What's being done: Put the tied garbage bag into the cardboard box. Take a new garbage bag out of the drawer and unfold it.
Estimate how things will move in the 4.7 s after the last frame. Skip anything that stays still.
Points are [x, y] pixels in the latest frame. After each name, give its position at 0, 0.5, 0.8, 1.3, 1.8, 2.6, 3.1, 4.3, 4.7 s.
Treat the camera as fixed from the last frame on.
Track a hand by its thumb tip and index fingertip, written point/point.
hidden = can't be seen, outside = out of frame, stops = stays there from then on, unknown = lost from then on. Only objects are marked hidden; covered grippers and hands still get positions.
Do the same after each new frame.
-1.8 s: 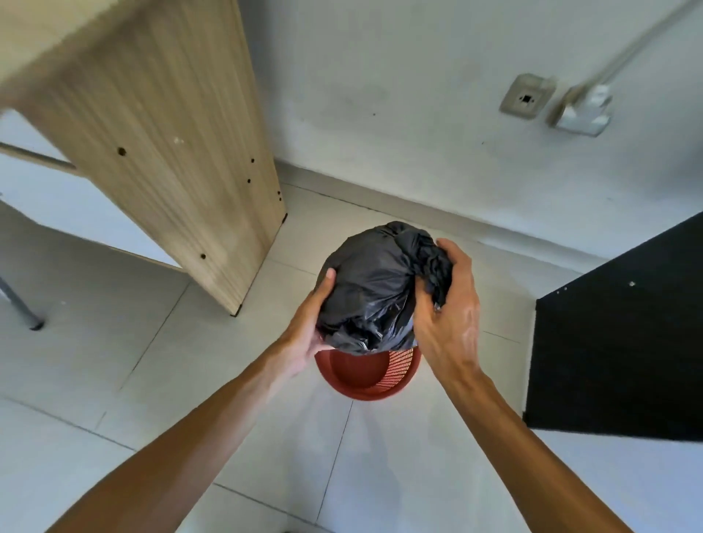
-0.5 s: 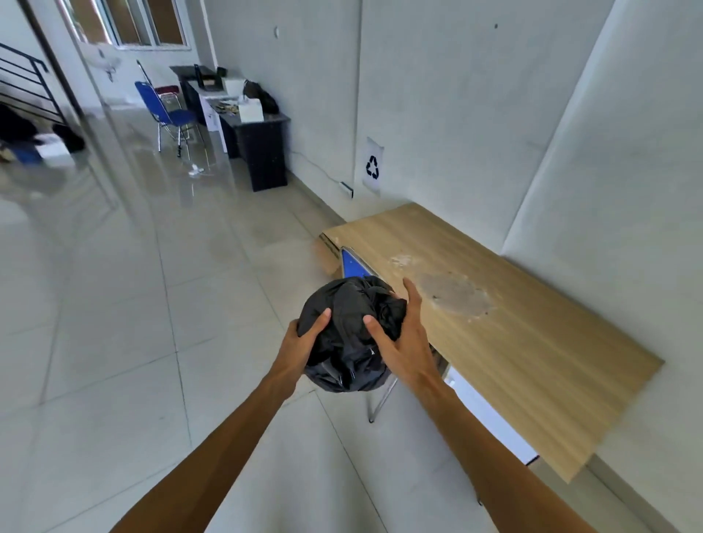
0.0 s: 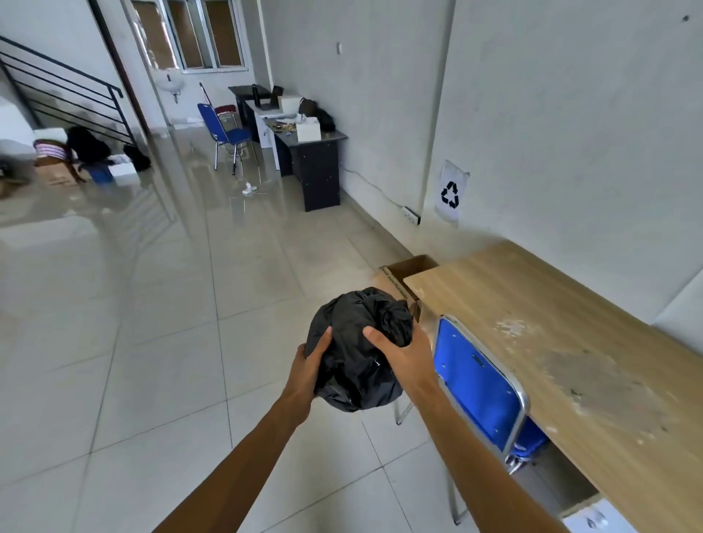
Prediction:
tied black garbage bag: [358, 349] [323, 223] [332, 193] [379, 185] [408, 213] [416, 277] [411, 285] stops
left hand: [333, 327]/[329, 335] [318, 218]/[318, 234] [334, 194]/[330, 208] [381, 187]/[378, 197] [410, 212]/[407, 220] [417, 271]/[415, 277] [409, 286]/[405, 283] [434, 215]/[442, 215] [459, 206]/[480, 201]
right hand: [363, 327]/[386, 309] [327, 220]/[348, 218] [337, 194]/[355, 196] [383, 184]/[397, 193] [411, 209]/[422, 219] [418, 276]/[427, 283] [408, 285]/[423, 286] [439, 219]/[451, 224] [455, 217]/[478, 221]

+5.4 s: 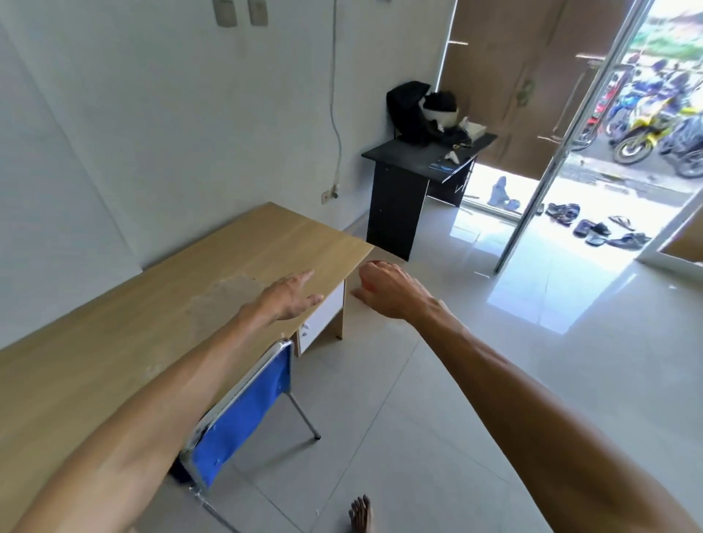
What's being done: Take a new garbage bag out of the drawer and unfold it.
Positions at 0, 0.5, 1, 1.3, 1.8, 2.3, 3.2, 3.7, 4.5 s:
white desk drawer: hidden hidden hidden hidden hidden [346, 276] [346, 276] [329, 280] [329, 283]
left hand: [322, 296]/[310, 267] [385, 245]/[371, 231] [388, 255]/[371, 251] [372, 262]/[352, 255] [361, 269]/[338, 263] [355, 273]/[337, 266] [355, 284]/[345, 281] [330, 283]/[326, 279] [330, 291]/[330, 284]
right hand: [349, 292]/[364, 283] [414, 229]/[416, 217] [422, 227]/[414, 221] [392, 243]/[384, 238] [365, 263]/[354, 251] [364, 257]/[358, 252] [371, 268]/[365, 253] [368, 270]/[364, 253] [367, 275]/[362, 263]

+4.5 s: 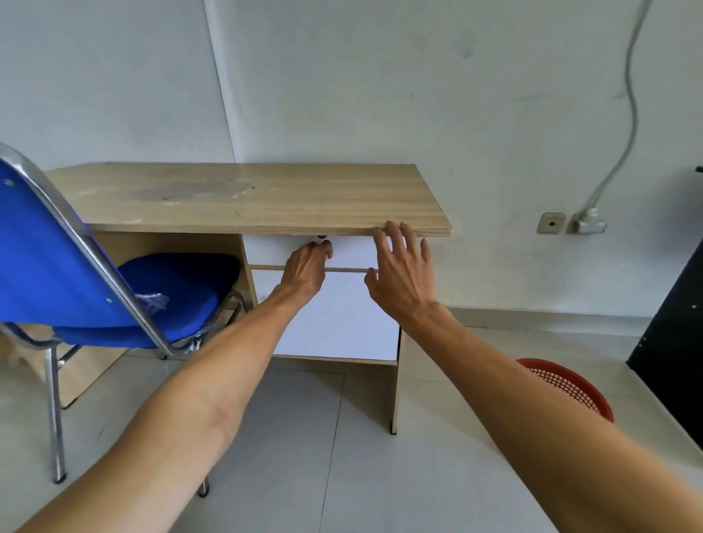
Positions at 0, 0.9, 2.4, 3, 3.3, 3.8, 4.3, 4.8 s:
new black garbage bag: hidden hidden [306, 254] [314, 228] [326, 174] [352, 182] [363, 205] [366, 208]
white desk drawer: [322, 252] [314, 276] [306, 293] stops
left hand: [309, 262]/[323, 255] [309, 296]/[316, 293] [287, 242]/[279, 246] [270, 212]/[266, 215] [308, 157]/[301, 154] [335, 177]/[317, 175] [329, 217]/[320, 206] [300, 337]/[294, 282]
right hand: [381, 276]/[381, 238] [362, 281]/[367, 252] [351, 299]/[348, 267] [337, 258]/[348, 200] [387, 203]/[383, 194] [405, 203]/[394, 192] [352, 223]/[375, 210] [344, 343]/[343, 291]

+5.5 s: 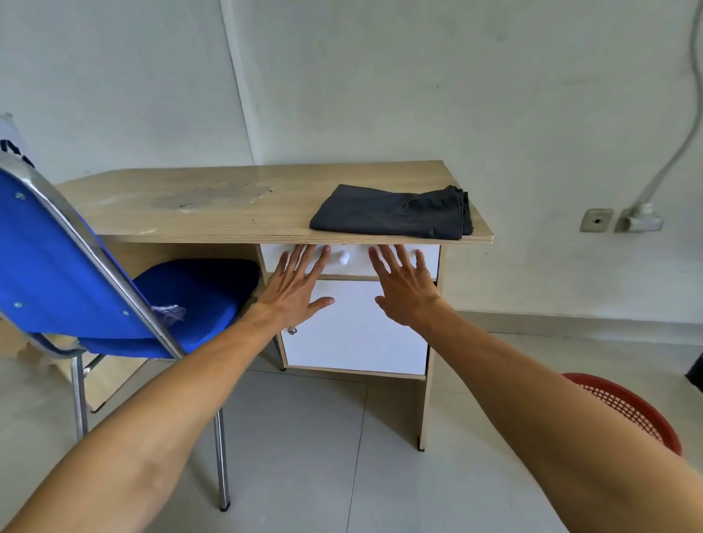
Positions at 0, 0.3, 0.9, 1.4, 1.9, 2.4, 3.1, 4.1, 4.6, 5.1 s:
new black garbage bag: [392, 212] [392, 212] [381, 210] [403, 216] [462, 182] [503, 357] [453, 347] [436, 302] [444, 307] [495, 343]
left hand: [332, 295]/[324, 246] [337, 293]/[329, 244] [360, 275]/[360, 256] [385, 218]/[386, 219] [409, 188]/[417, 198] [550, 288]/[488, 300] [436, 271]/[455, 273] [383, 257]/[406, 251] [375, 262]/[381, 259] [454, 243]/[447, 308]
right hand: [374, 293]/[375, 246] [381, 292]/[376, 250] [401, 232]/[429, 194] [454, 199]/[465, 182] [546, 185]/[539, 197] [505, 251]/[510, 271] [489, 272]/[494, 278] [532, 275]/[545, 251] [491, 273]/[497, 282] [530, 263]/[534, 283]

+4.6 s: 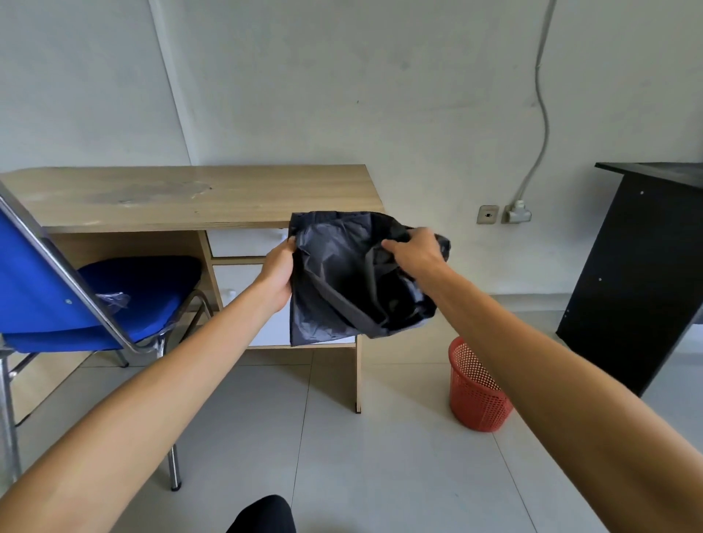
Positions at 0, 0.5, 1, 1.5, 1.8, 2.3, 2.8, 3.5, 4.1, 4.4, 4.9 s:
new black garbage bag: [357, 275] [391, 295] [392, 309] [408, 365] [440, 382] [448, 351] [456, 347] [439, 358] [473, 337] [470, 346] [476, 352]
left hand: [300, 239]/[306, 238] [349, 218]/[353, 268] [331, 262]/[324, 267] [369, 248]/[351, 265] [462, 298]/[420, 259] [442, 233]/[443, 243] [430, 256]/[439, 266] [407, 280]/[410, 290] [468, 273]/[469, 291] [463, 309]/[448, 307] [435, 332]/[411, 314]
right hand: [383, 243]/[387, 250] [406, 234]/[410, 248] [417, 252]/[418, 250] [424, 241]/[426, 249] [434, 235]/[431, 243] [463, 276]/[480, 272] [478, 273]/[468, 279] [466, 319]/[480, 280] [470, 276]/[479, 274] [503, 286]/[490, 289] [533, 312]/[520, 298]

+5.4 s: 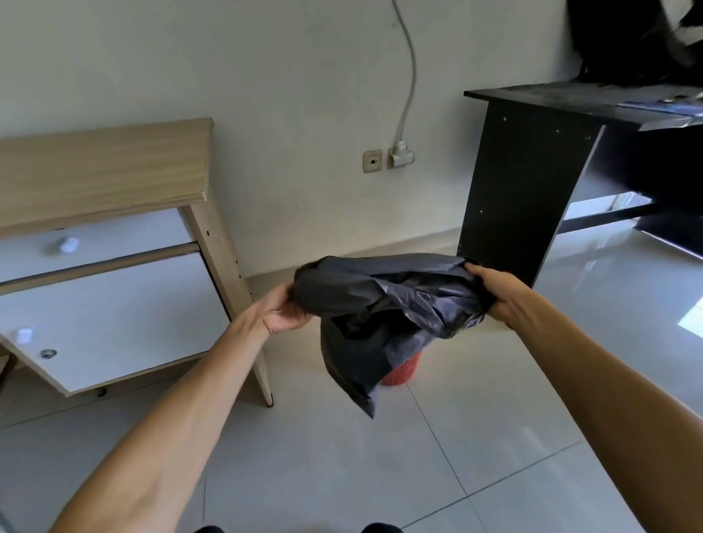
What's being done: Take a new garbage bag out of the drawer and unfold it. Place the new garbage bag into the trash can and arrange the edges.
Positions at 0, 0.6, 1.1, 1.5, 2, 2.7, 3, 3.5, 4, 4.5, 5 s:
new black garbage bag: [379, 313] [373, 333] [358, 318] [373, 327] [379, 342] [400, 330] [420, 311] [406, 280] [407, 265] [396, 300] [404, 313]
left hand: [324, 286]/[324, 287] [336, 317]/[335, 297] [293, 311]/[304, 307] [331, 296]/[325, 321] [352, 302]/[356, 316] [366, 348]/[346, 387] [378, 333]/[382, 341] [351, 251]/[353, 256] [361, 251]/[366, 227] [376, 296]/[375, 291] [377, 315]/[373, 305]
right hand: [458, 265]/[453, 276] [428, 265]/[422, 262] [450, 290]/[435, 291] [434, 264]/[423, 274] [434, 256]/[435, 282] [434, 291]/[423, 301] [466, 287]/[454, 295] [485, 271]/[476, 268] [468, 249]/[472, 229] [417, 292]/[412, 306] [436, 297]/[442, 307]

